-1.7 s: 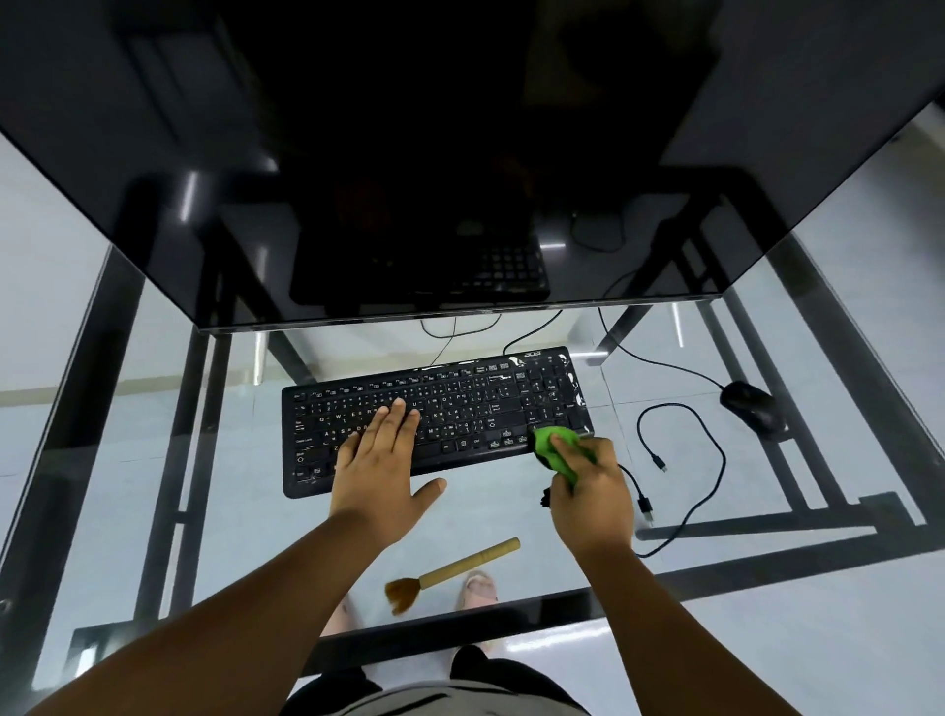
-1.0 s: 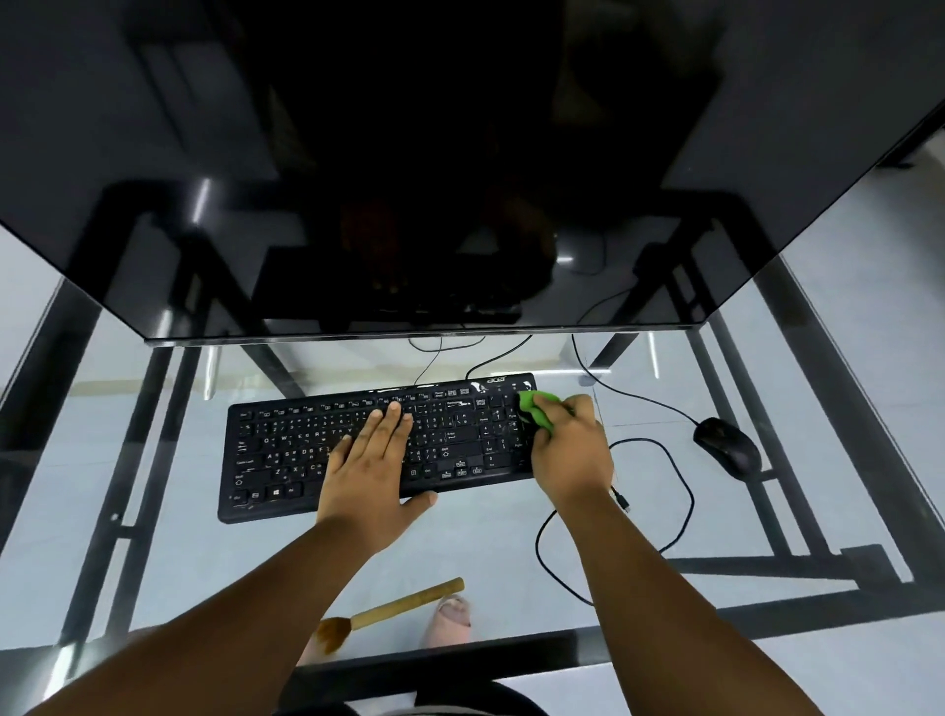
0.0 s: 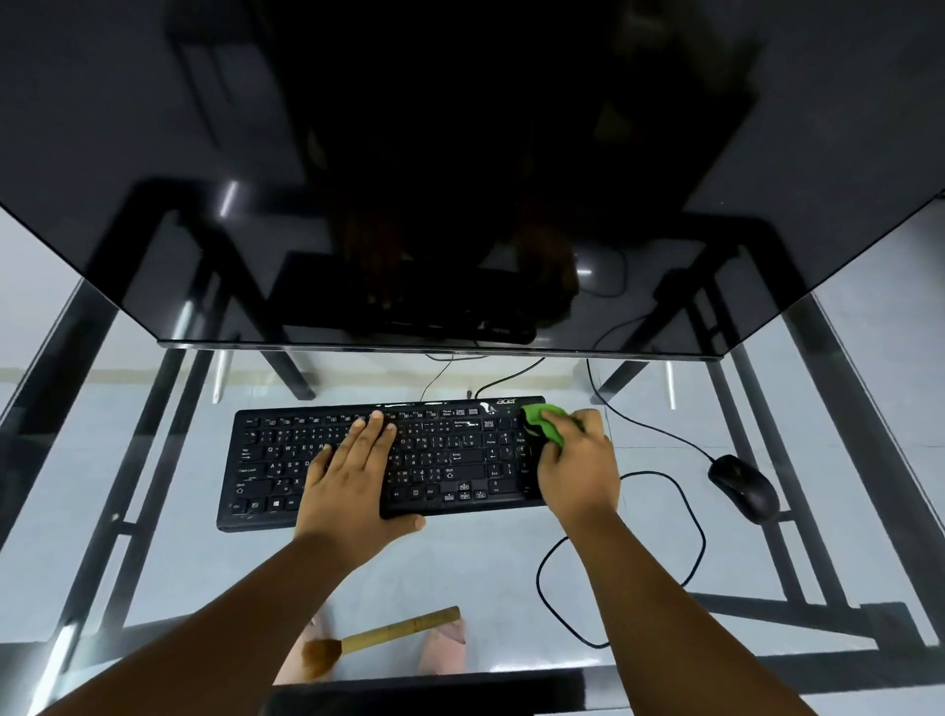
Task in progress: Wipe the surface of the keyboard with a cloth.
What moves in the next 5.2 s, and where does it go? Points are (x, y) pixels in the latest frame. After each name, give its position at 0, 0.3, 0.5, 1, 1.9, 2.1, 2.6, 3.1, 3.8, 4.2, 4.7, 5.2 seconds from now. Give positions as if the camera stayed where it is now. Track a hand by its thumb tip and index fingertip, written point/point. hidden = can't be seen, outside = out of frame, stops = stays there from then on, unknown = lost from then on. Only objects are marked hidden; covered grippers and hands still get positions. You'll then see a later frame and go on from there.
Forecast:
green cloth with black trim: (545, 421) (500, 412) (521, 403) (500, 408) (411, 399) (367, 411) (363, 413) (457, 428) (463, 439) (459, 455) (434, 430) (417, 429)
left hand: (427, 507)/(386, 415) (419, 509)/(379, 417) (405, 509)/(366, 417) (377, 511)/(340, 419) (330, 516)/(307, 423) (324, 514)/(297, 424) (320, 511)/(293, 421) (377, 518)/(350, 427) (353, 474)/(347, 431) (344, 470)/(358, 464) (411, 444)/(414, 439) (390, 437)/(369, 407)
right hand: (558, 445)/(543, 411) (516, 436)/(496, 405) (531, 429)/(522, 395) (508, 435)/(497, 397) (422, 415)/(408, 388) (386, 431)/(364, 405) (382, 432)/(360, 403) (475, 453)/(457, 419) (446, 466)/(467, 420) (464, 465)/(492, 448) (454, 457)/(485, 437) (444, 436)/(456, 399)

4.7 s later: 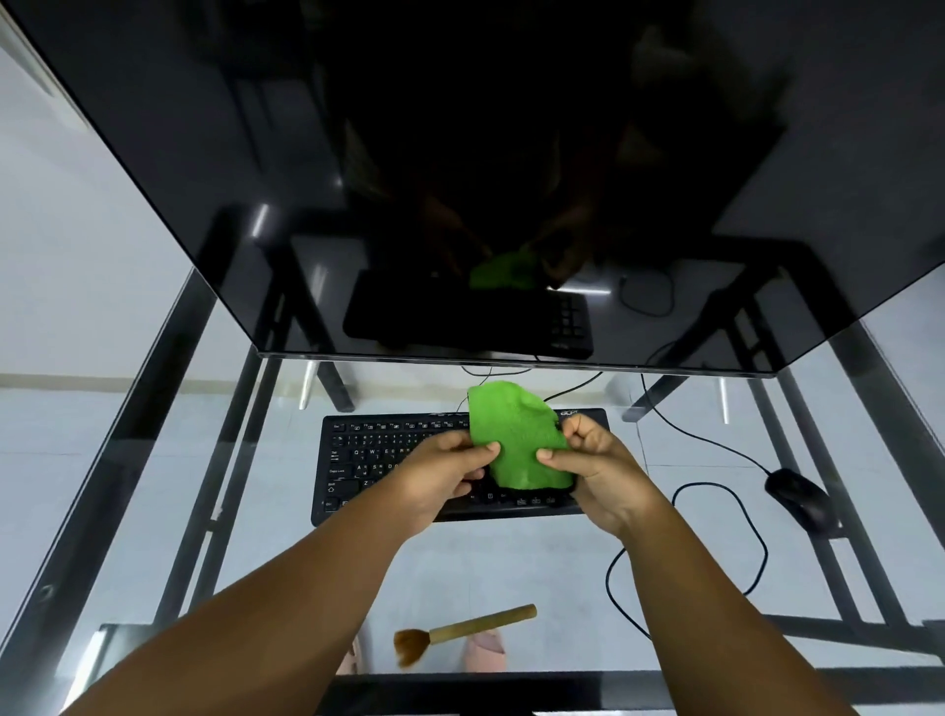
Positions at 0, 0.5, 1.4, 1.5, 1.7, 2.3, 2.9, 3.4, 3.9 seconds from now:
green cloth with black trim: (517, 435) (502, 434) (478, 462) (469, 461) (460, 463) (420, 418) (399, 416) (356, 419) (341, 419)
left hand: (497, 448)/(497, 444) (480, 441)/(458, 413) (435, 445)/(423, 419) (409, 446)/(405, 413) (361, 457)/(356, 417) (339, 494)/(328, 436) (342, 508)/(321, 434) (328, 510)/(298, 442) (316, 520)/(302, 450)
right hand: (536, 461)/(567, 442) (527, 442)/(538, 407) (496, 450)/(490, 408) (465, 474)/(454, 415) (460, 498)/(443, 432) (417, 433)/(420, 394) (402, 437)/(413, 400) (365, 438)/(364, 405) (357, 437)/(343, 410)

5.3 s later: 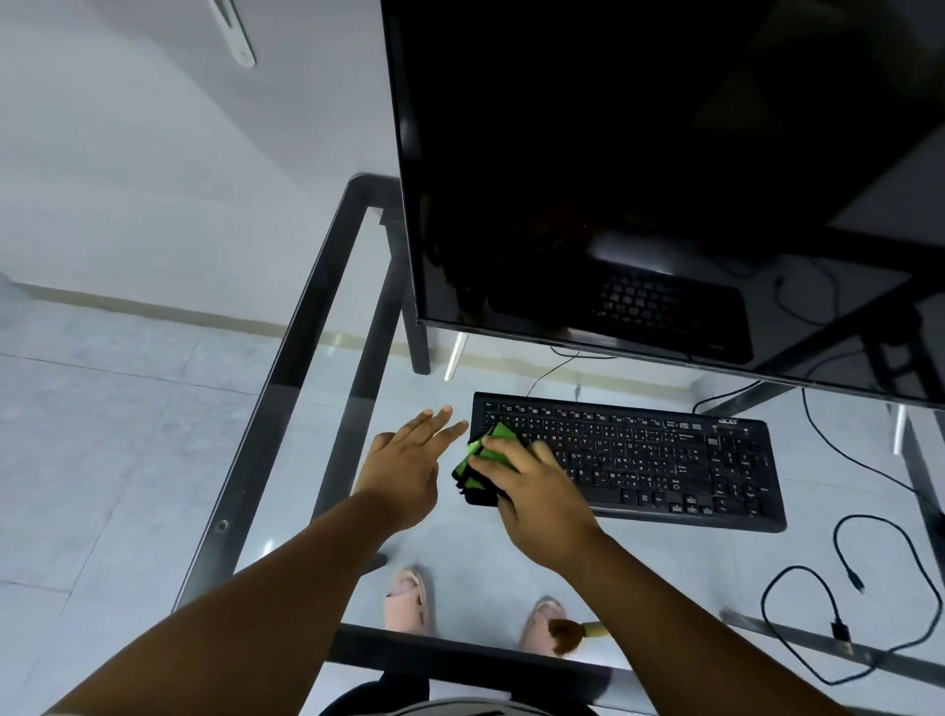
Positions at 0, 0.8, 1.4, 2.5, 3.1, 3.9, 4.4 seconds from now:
green cloth with black trim: (484, 461) (498, 474) (487, 517) (579, 532) (648, 543) (781, 525) (764, 476)
left hand: (431, 456)/(461, 412) (426, 459)/(455, 413) (425, 460)/(453, 413) (520, 467)/(498, 412) (553, 471)/(511, 418) (669, 520)/(614, 408) (657, 527)/(619, 403)
right hand: (503, 491)/(472, 455) (508, 509)/(492, 467) (512, 541)/(466, 501) (599, 557)/(560, 522) (663, 557)/(630, 522) (797, 547)/(786, 502) (783, 497)/(777, 455)

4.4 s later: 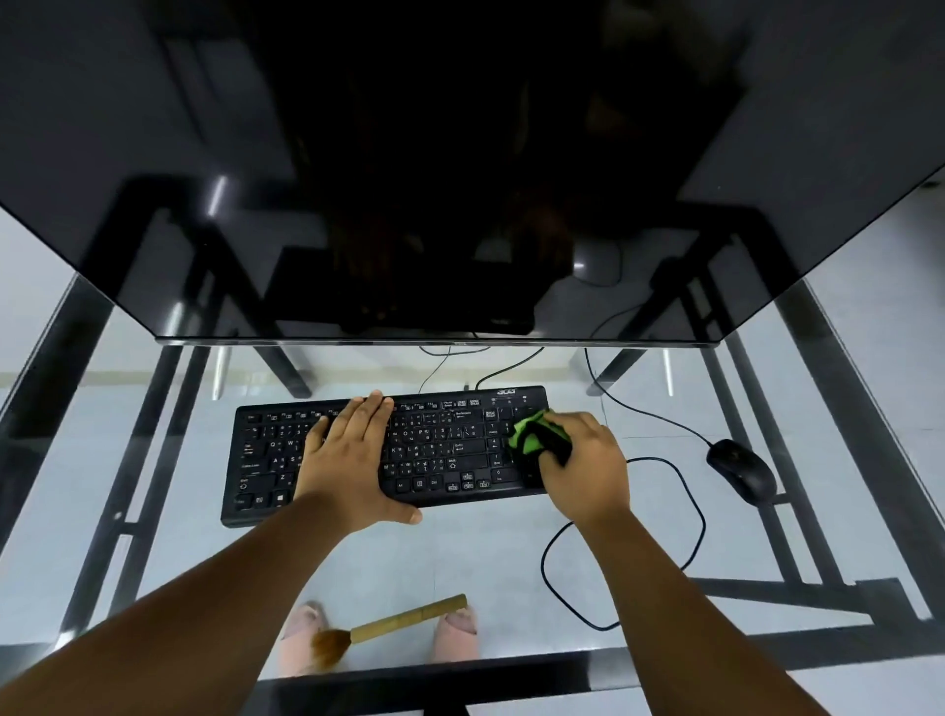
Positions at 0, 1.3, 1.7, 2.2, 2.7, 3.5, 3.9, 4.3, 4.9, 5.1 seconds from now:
green cloth with black trim: (536, 438) (483, 415) (486, 410) (428, 399) (400, 427) (408, 442) (425, 455) (431, 469) (436, 455) (430, 449)
left hand: (426, 511)/(385, 392) (384, 510)/(339, 392) (382, 510)/(338, 391) (348, 513)/(305, 393) (307, 518)/(263, 398) (303, 512)/(271, 388) (302, 512)/(267, 394) (295, 470)/(276, 421) (380, 496)/(383, 461) (383, 468)/(385, 449)
right hand: (553, 455)/(546, 416) (502, 429)/(493, 393) (505, 425)/(493, 389) (438, 415)/(444, 372) (417, 445)/(408, 403) (429, 456)/(415, 419) (448, 468)/(426, 430) (426, 518)/(466, 450) (446, 472)/(448, 460) (450, 471)/(438, 461)

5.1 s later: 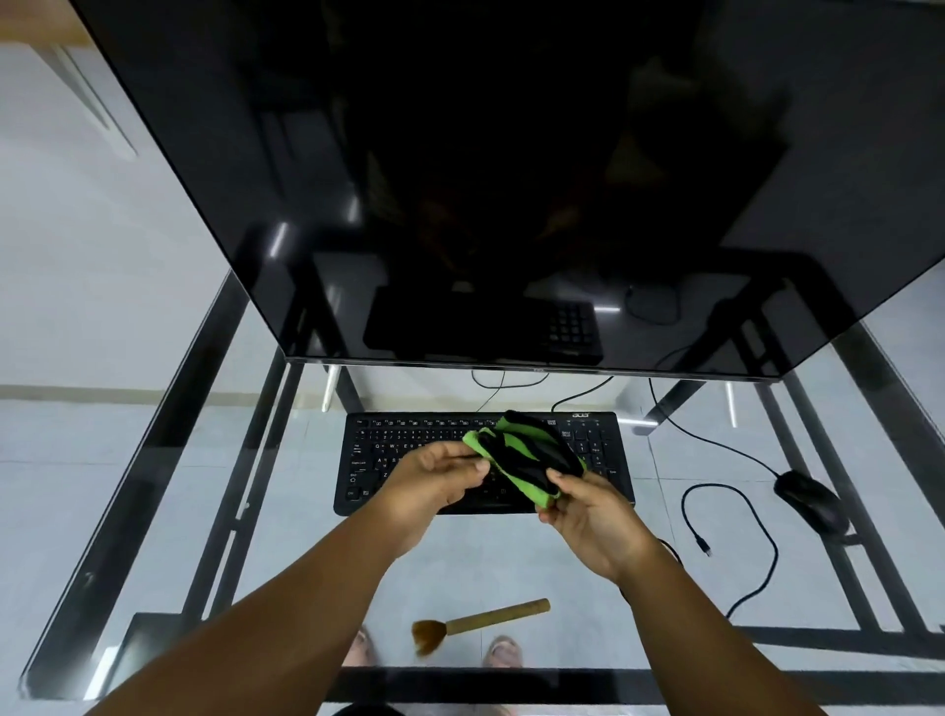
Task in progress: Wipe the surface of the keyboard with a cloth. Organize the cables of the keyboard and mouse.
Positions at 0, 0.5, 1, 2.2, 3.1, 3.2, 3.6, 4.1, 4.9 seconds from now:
green cloth with black trim: (524, 458) (528, 463) (522, 472) (517, 480) (383, 565) (395, 577) (407, 588) (403, 593) (408, 559)
wooden-handled brush: (481, 620) (481, 620) (481, 620) (481, 620) (465, 613) (488, 590) (482, 590) stops
left hand: (486, 471)/(483, 456) (473, 434)/(475, 431) (482, 447)/(464, 427) (480, 499)/(479, 468) (391, 541)/(386, 519) (400, 565)/(401, 532) (399, 589)/(387, 562) (394, 561)/(348, 520) (399, 512)/(356, 447)
right hand: (543, 478)/(528, 470) (536, 488)/(533, 489) (538, 493)/(543, 497) (535, 457)/(539, 448) (465, 617)/(472, 604) (479, 592)/(493, 589) (479, 569)/(495, 575) (492, 536)/(511, 532) (563, 514)/(604, 441)

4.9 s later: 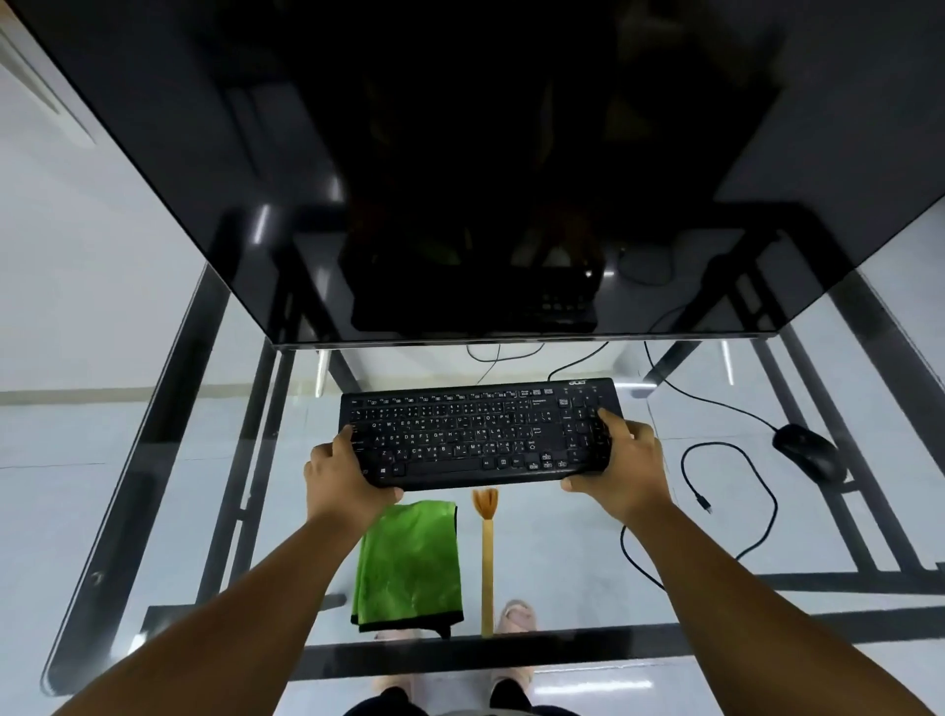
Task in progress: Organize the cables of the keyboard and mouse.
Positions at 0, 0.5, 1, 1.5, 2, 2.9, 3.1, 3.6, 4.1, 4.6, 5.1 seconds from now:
black keyboard: (483, 434) (478, 389) (466, 381) stops
black wired mouse: (809, 453) (809, 453) (809, 453) (809, 453) (809, 453) (713, 379) (704, 366) (691, 361) (692, 368) stops
loose black USB cable: (772, 520) (772, 520) (772, 520) (772, 520) (772, 520) (772, 520) (772, 520) (772, 520) (772, 520) (772, 526) (725, 506)
left hand: (400, 492)/(352, 431) (397, 433)/(351, 379) (384, 420)/(345, 369) (445, 406)/(425, 361) (594, 416)/(569, 372) (578, 409)/(547, 367) (569, 410)/(538, 368) (567, 411)/(539, 367) (572, 420)/(548, 376) (577, 457)/(570, 427) (600, 395)/(611, 417)
right hand: (564, 482)/(601, 408) (553, 430)/(588, 367) (535, 418)/(575, 360) (567, 393)/(599, 359) (755, 436)/(760, 398) (702, 390)/(733, 367) (691, 373)/(727, 364) (673, 369)/(711, 361) (701, 381)/(705, 374) (723, 441)/(709, 440) (637, 383)/(638, 381)

